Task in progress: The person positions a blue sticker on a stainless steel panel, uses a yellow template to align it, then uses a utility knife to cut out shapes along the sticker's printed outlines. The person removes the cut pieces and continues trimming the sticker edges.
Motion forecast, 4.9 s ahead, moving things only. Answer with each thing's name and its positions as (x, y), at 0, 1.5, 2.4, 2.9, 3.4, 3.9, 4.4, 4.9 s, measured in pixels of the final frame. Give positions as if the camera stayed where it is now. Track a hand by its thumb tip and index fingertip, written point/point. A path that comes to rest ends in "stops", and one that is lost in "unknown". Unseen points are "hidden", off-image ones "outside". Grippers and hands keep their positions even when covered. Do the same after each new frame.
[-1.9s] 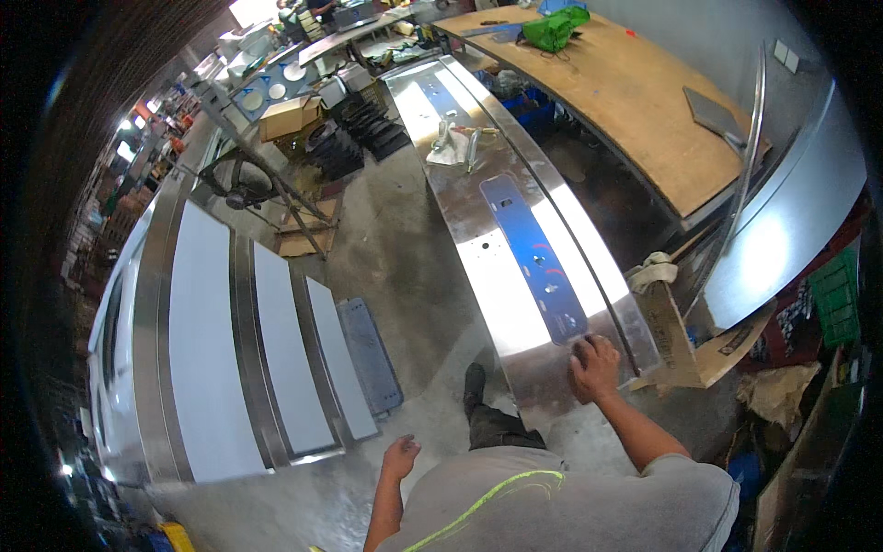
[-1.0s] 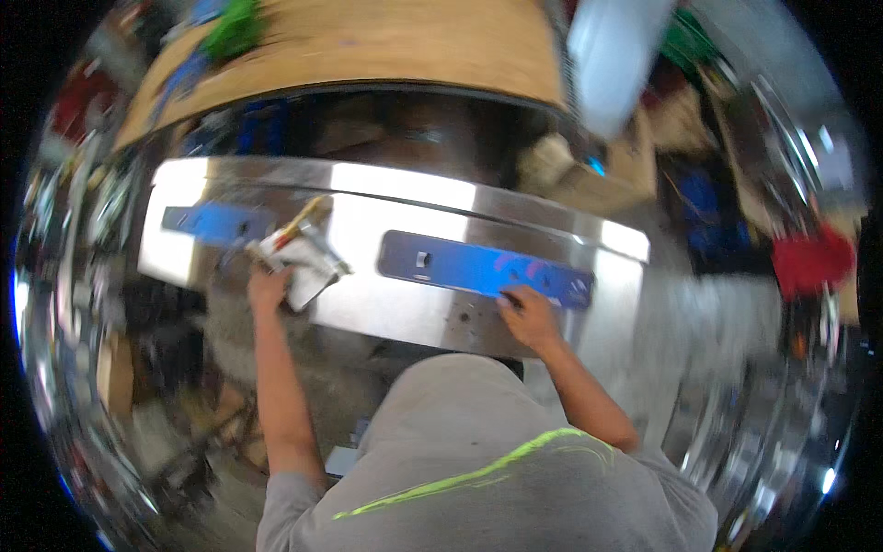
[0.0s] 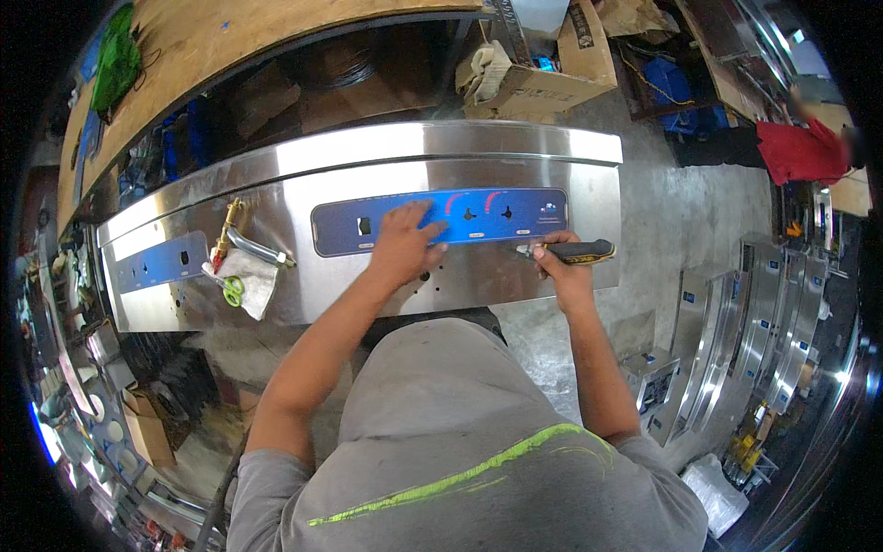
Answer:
silver, black and yellow utility knife: (574, 251) (548, 208) (540, 220) stops
left hand: (440, 247)/(440, 222) (492, 213)/(499, 191) (493, 223)/(502, 195) (493, 220)/(501, 192) (490, 221)/(499, 193) (491, 221)/(500, 192) (484, 209)/(488, 190) (485, 226)/(497, 190)
right hand: (535, 249)/(544, 242) (534, 219)/(539, 185) (526, 223)/(532, 204) stops

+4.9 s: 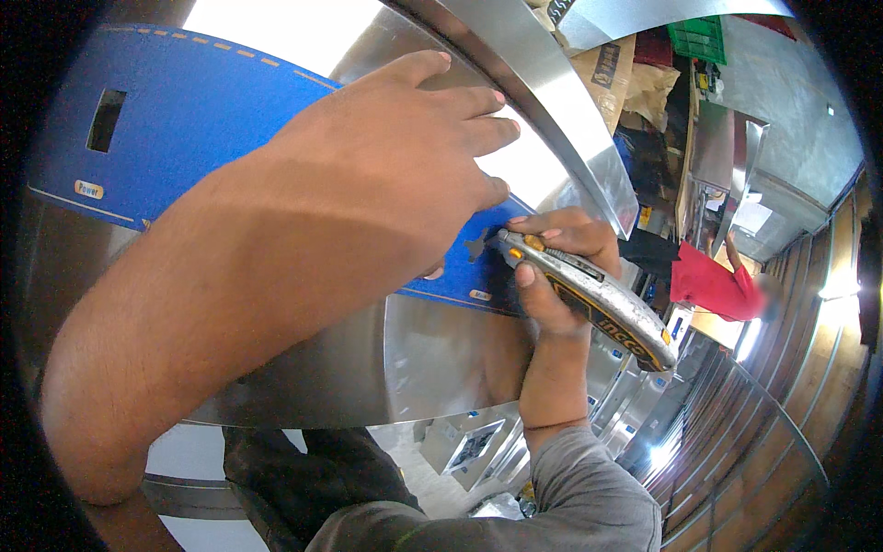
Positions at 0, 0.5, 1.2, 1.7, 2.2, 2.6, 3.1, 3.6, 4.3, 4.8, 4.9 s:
silver, black and yellow utility knife: (586, 295) (586, 308) (583, 310) (565, 328) (563, 337) (555, 345) (550, 350) (555, 355) (562, 352) stops
left hand: (418, 245)/(491, 182) (415, 246)/(493, 185) (404, 241)/(491, 181) (396, 252)/(491, 185) stops
right hand: (510, 267)/(550, 237) (507, 278)/(548, 250) (511, 270)/(555, 246) (484, 289)/(539, 246) (485, 285)/(543, 253) (486, 287)/(522, 255) (482, 292)/(515, 260) (479, 292)/(517, 261) (483, 297)/(519, 265) (482, 286)/(517, 260) (482, 286)/(518, 260)

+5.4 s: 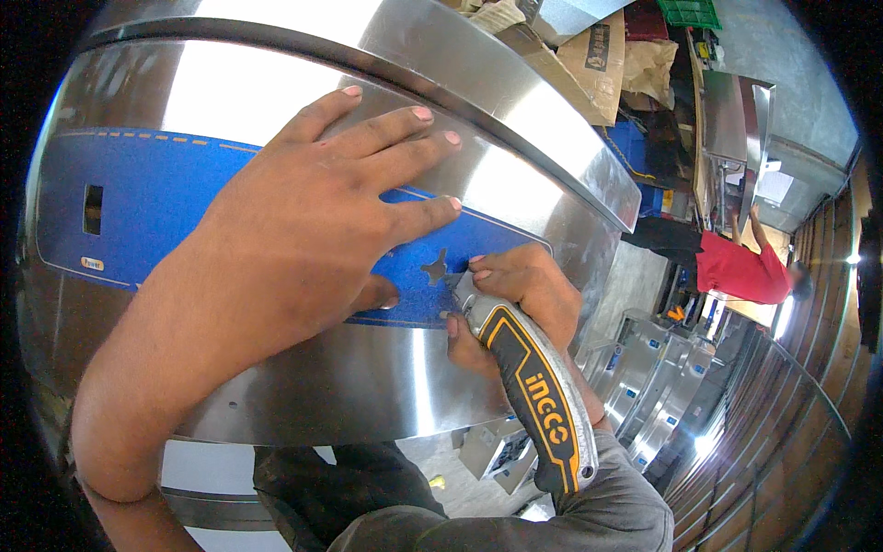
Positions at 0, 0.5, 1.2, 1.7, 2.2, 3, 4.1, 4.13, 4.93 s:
silver, black and yellow utility knife: (531, 377) (530, 377) (531, 377) (561, 308) (551, 307) (545, 330) (582, 287) (579, 286) (518, 218)
left hand: (363, 289)/(447, 207) (365, 288)/(454, 204) (362, 294)/(447, 213) (363, 295)/(444, 211) (356, 293)/(437, 213) (356, 289)/(440, 212) (397, 317)/(424, 269) (408, 323)/(423, 282) (375, 260)/(356, 242)
right hand: (449, 314)/(475, 283) (449, 312)/(481, 285) (442, 312)/(477, 289) (501, 311)/(543, 246) (478, 320)/(499, 266) (466, 319)/(480, 279) (530, 288)/(541, 219) (526, 286)/(537, 218) (463, 230)/(471, 179)

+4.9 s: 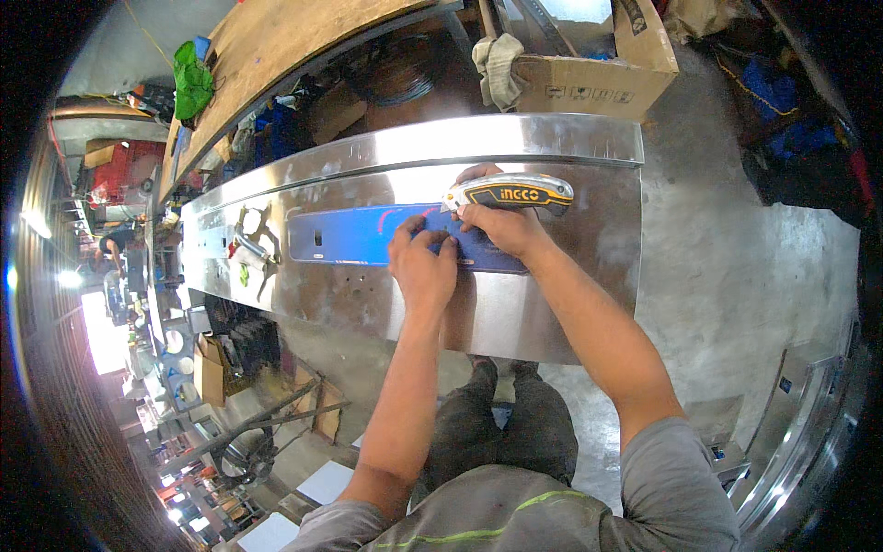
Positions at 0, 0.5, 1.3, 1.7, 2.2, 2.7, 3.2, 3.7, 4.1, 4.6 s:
silver, black and yellow utility knife: (510, 193) (515, 189) (508, 229) (508, 231) (504, 227) (507, 226) (500, 220) (499, 221) (501, 220) (499, 214)
left hand: (448, 242)/(440, 236) (445, 244)/(439, 235) (448, 266)/(445, 249) stops
right hand: (460, 210)/(457, 185) (474, 214)/(471, 200) (480, 267)/(483, 228) (473, 262)/(478, 235) (472, 268)/(476, 219) (461, 257)/(475, 218) (459, 256)/(471, 216) (461, 256)/(473, 215) (464, 262)/(459, 212) (466, 255)/(454, 213)

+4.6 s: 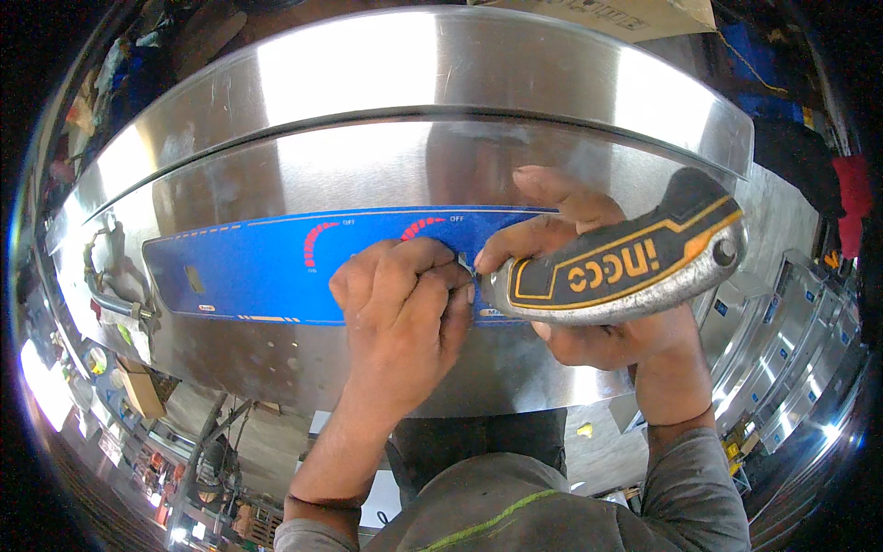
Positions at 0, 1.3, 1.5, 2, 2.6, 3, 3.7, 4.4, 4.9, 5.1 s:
silver, black and yellow utility knife: (618, 265) (582, 172) (580, 168) (564, 168) (590, 149) (583, 141) (548, 130) (574, 123) (583, 107) (589, 109)
left hand: (455, 296)/(457, 280) (461, 290)/(457, 277) (461, 289)/(456, 278) (458, 289)/(453, 276) (454, 299)/(435, 288) (469, 311)/(447, 275) (490, 307)/(454, 334) (581, 420)/(517, 369) (390, 234)/(497, 318) (389, 210)/(466, 296)
right hand: (532, 322)/(515, 247) (513, 282)/(500, 179) (519, 273)/(520, 127) (509, 297)/(485, 135) (597, 212)/(522, 92) (600, 180)/(517, 88) (562, 169)/(486, 94) (598, 152)/(509, 72) (609, 141)/(513, 61) (613, 146)/(523, 56)

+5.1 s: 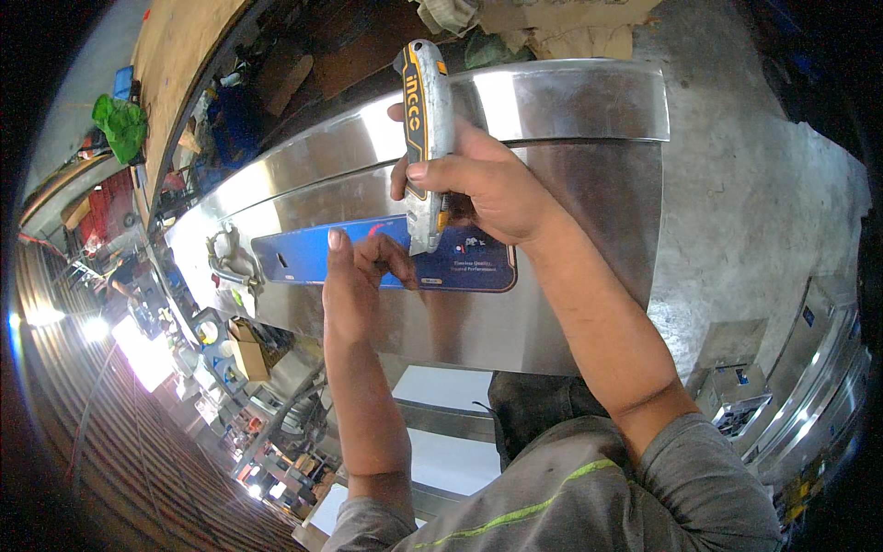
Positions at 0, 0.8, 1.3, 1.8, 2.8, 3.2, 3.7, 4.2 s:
silver, black and yellow utility knife: (426, 144) (416, 167) (410, 168) (412, 166) (399, 176) (381, 183) (382, 181) (374, 185)
left hand: (326, 226)/(403, 267) (414, 263)/(371, 219) (414, 270)/(387, 241) (428, 265)/(412, 252) (422, 259)/(412, 256) stops
right hand: (412, 172)/(390, 123) (401, 236)/(401, 151) (394, 231)/(404, 142) (392, 226)/(403, 146) (392, 242)/(392, 178) (385, 257)/(383, 198) (386, 250)/(383, 191) (376, 258)/(372, 185)

